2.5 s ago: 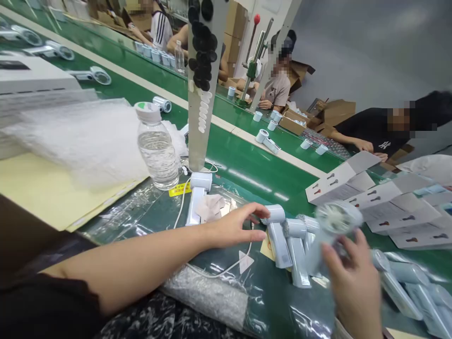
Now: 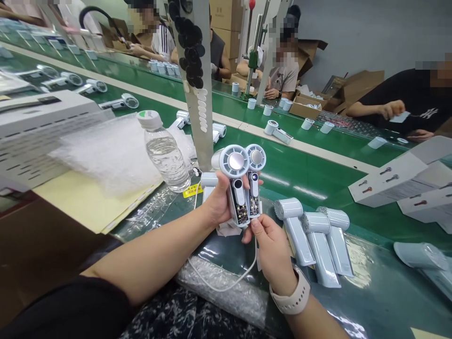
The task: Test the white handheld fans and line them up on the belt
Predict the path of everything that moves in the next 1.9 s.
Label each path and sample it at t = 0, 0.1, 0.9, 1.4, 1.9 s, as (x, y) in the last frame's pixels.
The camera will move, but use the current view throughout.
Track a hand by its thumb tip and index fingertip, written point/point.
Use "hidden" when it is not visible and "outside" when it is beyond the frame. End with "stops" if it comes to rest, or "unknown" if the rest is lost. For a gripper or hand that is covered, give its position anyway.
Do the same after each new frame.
white handheld fan: (237, 185) (235, 182) (257, 184) stops
white handheld fan: (254, 180) (253, 179) (300, 198) (294, 199) (293, 202)
white charging cable: (221, 289) (222, 287) (237, 271) stops
left hand: (219, 172)/(246, 189) (218, 165)/(245, 182) (264, 199)/(265, 185) (263, 205)/(267, 188) (261, 199)/(261, 186)
right hand: (252, 214)/(249, 234) (256, 214)/(253, 232) (290, 210)/(286, 204) (284, 211)/(279, 203) (284, 212)/(279, 208)

